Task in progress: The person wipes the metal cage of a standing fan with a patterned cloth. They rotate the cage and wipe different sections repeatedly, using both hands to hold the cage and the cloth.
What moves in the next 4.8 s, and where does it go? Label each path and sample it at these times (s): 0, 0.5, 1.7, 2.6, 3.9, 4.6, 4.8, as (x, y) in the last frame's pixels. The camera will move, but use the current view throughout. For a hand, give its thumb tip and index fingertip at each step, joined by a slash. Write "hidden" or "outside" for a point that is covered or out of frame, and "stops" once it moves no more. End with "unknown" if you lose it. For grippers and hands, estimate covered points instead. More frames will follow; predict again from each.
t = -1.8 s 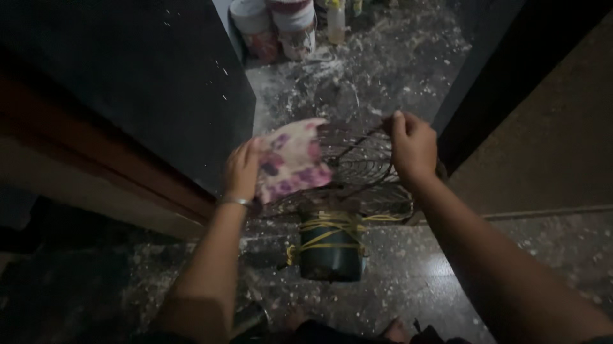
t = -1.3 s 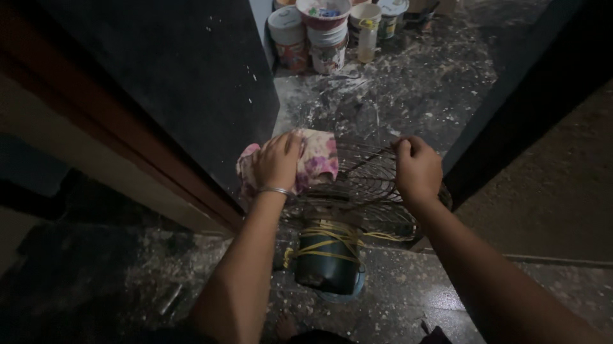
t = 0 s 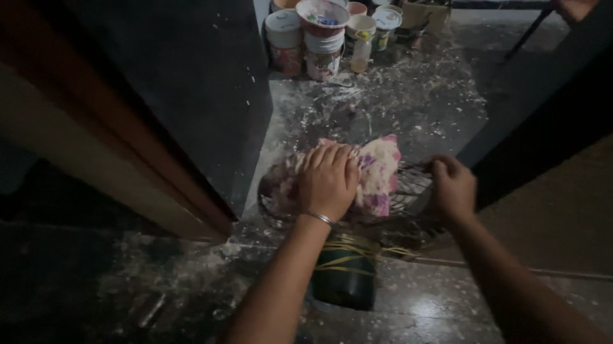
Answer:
pink and purple patterned cloth: (362, 178) (337, 182) (316, 177) (320, 174) (341, 177) (358, 145) (360, 160)
standing fan with wire cage: (352, 220) (354, 221) (342, 214) (345, 225) (384, 231) (364, 213) (358, 213)
left hand: (353, 162)/(349, 149) (321, 162)/(322, 152) (298, 165)/(303, 155) (403, 157)/(392, 152) (410, 166)/(400, 152) (353, 139)/(345, 150) (351, 160)/(348, 152)
right hand: (437, 163)/(429, 164) (411, 155)/(408, 161) (416, 151)/(409, 159) (418, 153)/(416, 157) (416, 154)/(411, 156) stops

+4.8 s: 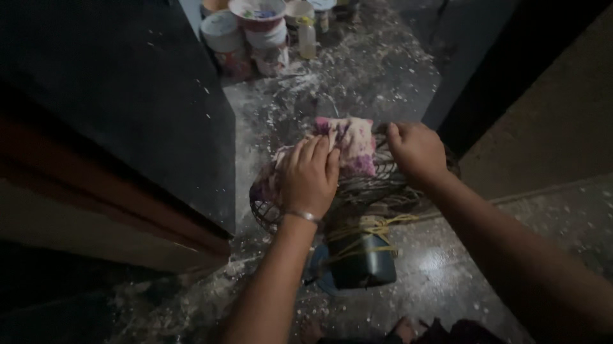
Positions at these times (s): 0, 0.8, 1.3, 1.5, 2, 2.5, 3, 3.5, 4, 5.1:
pink and purple patterned cloth: (340, 148) (315, 145) (364, 149) (346, 156) (388, 216) (338, 236) (341, 231) stops
standing fan with wire cage: (352, 199) (346, 201) (365, 209) (383, 202) (383, 202) (349, 212) (340, 209) (339, 214) (335, 207) (335, 207)
left hand: (332, 151)/(326, 144) (366, 128)/(366, 120) (367, 173)/(367, 162) (372, 191)/(377, 178) (380, 203)/(384, 197) (386, 153)/(372, 131) (386, 151)/(370, 139) (383, 146)/(369, 126) (386, 146)/(368, 134) (384, 148)/(368, 134)
right hand: (389, 127)/(385, 131) (380, 135)/(387, 134) (383, 145)/(388, 132) (422, 181)/(417, 154) (375, 243)/(383, 214) (360, 222)/(377, 209) (365, 228)/(374, 217) (374, 220)/(380, 218) (366, 223)/(371, 222) (374, 228)/(379, 229)

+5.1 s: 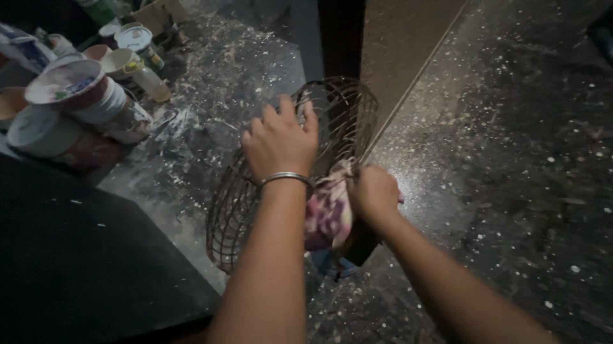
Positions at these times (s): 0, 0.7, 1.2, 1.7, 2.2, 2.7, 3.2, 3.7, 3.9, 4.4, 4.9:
pink and purple patterned cloth: (333, 205) (336, 209) (338, 201) (337, 202) (333, 214) (352, 189) (331, 175) (348, 130) (318, 147) (321, 213) (228, 256)
standing fan with wire cage: (308, 191) (307, 193) (309, 193) (309, 192) (310, 196) (326, 202) (326, 202) (326, 202) (326, 202) (316, 188) (324, 187)
left hand: (307, 104)/(283, 105) (307, 106)/(282, 106) (306, 107)/(284, 110) (305, 107)/(283, 110) (310, 97)/(286, 99) (341, 136)/(335, 118) (293, 142)/(308, 143) (341, 144)/(315, 124) (324, 147)/(314, 150) (317, 200)/(320, 210) (112, 104)/(148, 110)
right hand: (350, 180)/(354, 177) (350, 205)/(347, 200) (356, 185)/(359, 178) (354, 180)/(359, 174) (347, 199)/(352, 192) (364, 114)/(350, 115) (377, 141)/(341, 105) (348, 93)/(340, 108) (364, 123)/(335, 104) (334, 188)/(289, 120) (339, 195)/(291, 125)

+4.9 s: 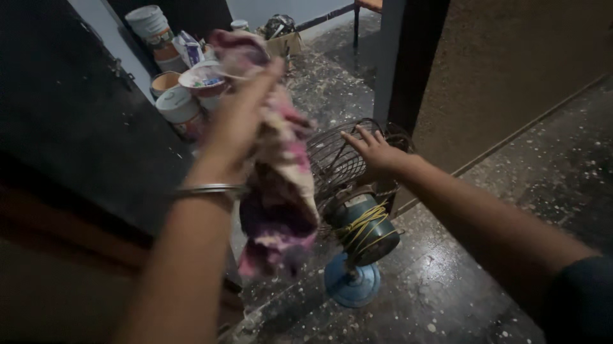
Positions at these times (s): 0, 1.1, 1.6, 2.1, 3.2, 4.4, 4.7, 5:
pink and purple patterned cloth: (276, 162) (382, 95) (424, 54) (387, 95) (283, 110) (352, 149) (327, 138) (318, 153)
left hand: (274, 68)/(275, 81) outside outside outside (227, 17)/(234, 14) (321, 126)/(312, 121) (284, 129)/(279, 123) (236, 161)/(242, 154)
right hand: (352, 190)/(340, 132) outside outside outside (329, 26)/(327, 31) (411, 108)/(402, 109) (361, 87)/(350, 80) (329, 114)/(315, 115)

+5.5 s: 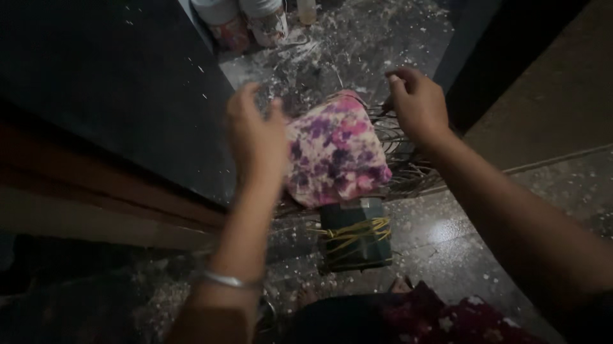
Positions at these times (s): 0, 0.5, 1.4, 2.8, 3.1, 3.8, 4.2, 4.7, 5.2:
pink and purple patterned cloth: (335, 153) (308, 160) (304, 162) (297, 143) (290, 145) (311, 144) (308, 146) (291, 128) (313, 142)
standing fan with wire cage: (350, 191) (341, 197) (350, 191) (357, 188) (358, 189) (365, 190) (360, 191) (366, 188) (368, 194)
left hand: (281, 106)/(266, 92) (371, 121)/(359, 118) (322, 113)/(315, 127) (358, 115)/(356, 105) (355, 105)/(344, 113) (363, 133)/(350, 118) (357, 130)/(350, 122) (333, 89)/(325, 94) (382, 123)/(359, 115)
right hand: (395, 80)/(391, 78) (384, 100)/(382, 99) (379, 104)/(380, 112) (381, 102)/(378, 109) (381, 105)/(376, 109) (381, 107)/(377, 108) (381, 105)/(380, 111) (382, 105)/(380, 109) (378, 108)/(377, 116)

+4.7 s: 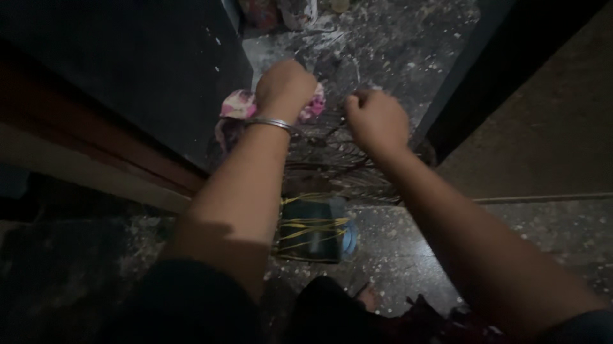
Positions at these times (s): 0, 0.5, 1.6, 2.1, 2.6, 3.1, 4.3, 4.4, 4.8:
pink and purple patterned cloth: (263, 110) (262, 125) (304, 108) (370, 161) (250, 151) (298, 165) (229, 118) (237, 125) (315, 172)
standing fan with wire cage: (321, 182) (320, 186) (315, 175) (276, 166) (255, 172) (256, 158) (265, 163) stops
left hand: (310, 76)/(304, 79) (331, 117)/(313, 105) (300, 29)/(297, 48) (276, 78)/(284, 87) (245, 96)/(255, 119) (239, 87)/(247, 118) (244, 88)/(255, 102) stops
right hand: (350, 100)/(353, 103) (347, 102)/(350, 111) (344, 85)/(350, 65) (363, 114)/(376, 105) (242, 137)/(252, 125) (296, 119)/(313, 101) (223, 124)/(236, 111) (236, 129)/(247, 115) (317, 120)/(333, 106)

